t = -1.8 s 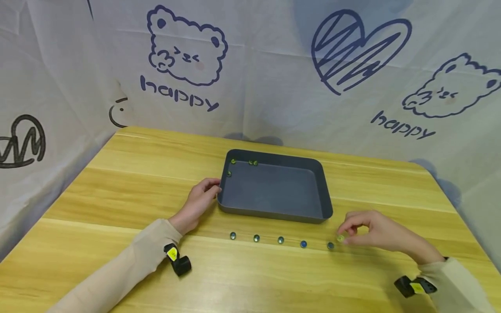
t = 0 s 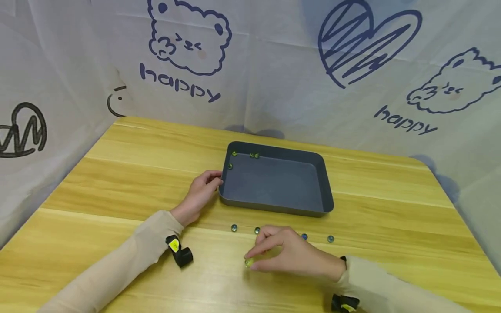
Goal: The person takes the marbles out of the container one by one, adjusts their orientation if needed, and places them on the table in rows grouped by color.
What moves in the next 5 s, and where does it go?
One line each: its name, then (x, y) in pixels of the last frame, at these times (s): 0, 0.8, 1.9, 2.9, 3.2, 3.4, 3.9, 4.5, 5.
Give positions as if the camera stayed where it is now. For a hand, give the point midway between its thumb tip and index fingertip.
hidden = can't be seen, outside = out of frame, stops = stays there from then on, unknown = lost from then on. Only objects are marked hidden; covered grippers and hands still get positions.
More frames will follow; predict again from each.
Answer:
yellow glass marble: (249, 263) (231, 256) stops
right hand: (247, 258) (229, 253) stops

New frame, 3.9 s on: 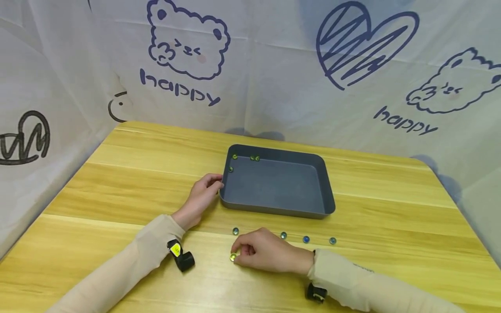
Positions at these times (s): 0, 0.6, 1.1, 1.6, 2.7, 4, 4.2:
right hand: (232, 253) (233, 255) (233, 255) (233, 255) (248, 192) (231, 168) (230, 169)

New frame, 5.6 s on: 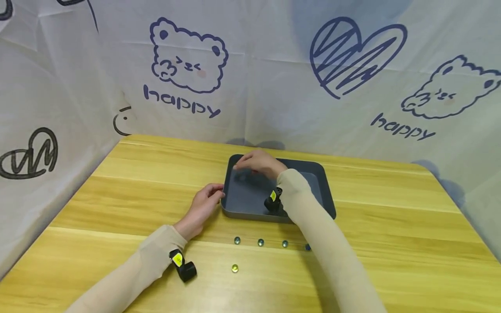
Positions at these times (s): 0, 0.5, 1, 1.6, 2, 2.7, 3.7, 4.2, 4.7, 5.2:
yellow glass marble: (236, 169) (243, 161) (253, 182) (269, 218) (265, 249) (261, 271) stops
right hand: (234, 168) (241, 162) (250, 182) (265, 218) (261, 245) (255, 267) (258, 267) stops

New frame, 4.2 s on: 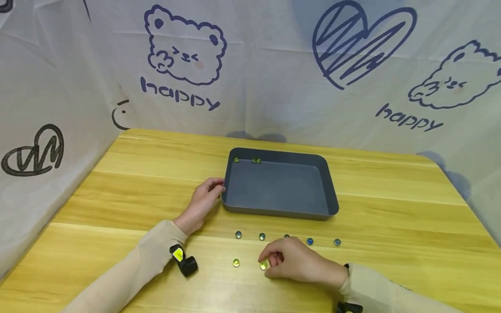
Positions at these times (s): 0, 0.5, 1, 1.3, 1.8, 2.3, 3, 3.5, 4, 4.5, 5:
yellow glass marble: (258, 161) (258, 161) (258, 161) (258, 161) (258, 161) (258, 161) (258, 158) (258, 158) (259, 151) (272, 153) (277, 193)
right hand: (260, 264) (260, 264) (261, 262) (260, 259) (271, 181) (261, 159) (256, 160) (256, 163) (256, 154) (269, 158) (275, 194)

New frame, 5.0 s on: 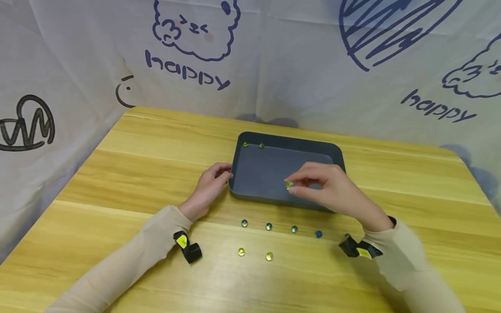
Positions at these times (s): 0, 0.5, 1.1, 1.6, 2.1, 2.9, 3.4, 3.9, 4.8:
yellow glass marble: (290, 185) (303, 224) (299, 256) (298, 261) stops
right hand: (286, 186) (298, 223) (295, 252) (293, 257) (291, 259) (292, 259) (292, 258) (293, 258) (298, 253)

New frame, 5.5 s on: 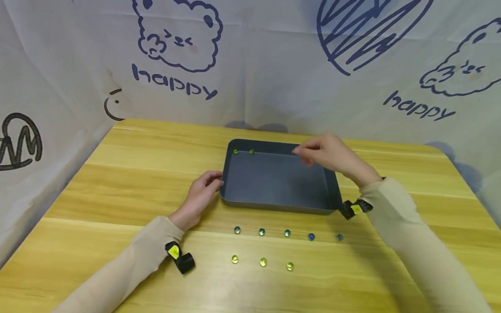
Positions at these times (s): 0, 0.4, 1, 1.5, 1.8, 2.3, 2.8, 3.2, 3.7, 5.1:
yellow glass marble: (252, 152) (252, 152) (252, 152) (251, 153) (252, 154) (255, 149) (262, 138) (281, 173) (284, 193) (316, 253)
right hand: (290, 156) (277, 139) (257, 153) (251, 154) (251, 155) (255, 151) (259, 140) (277, 173) (282, 194) (311, 248)

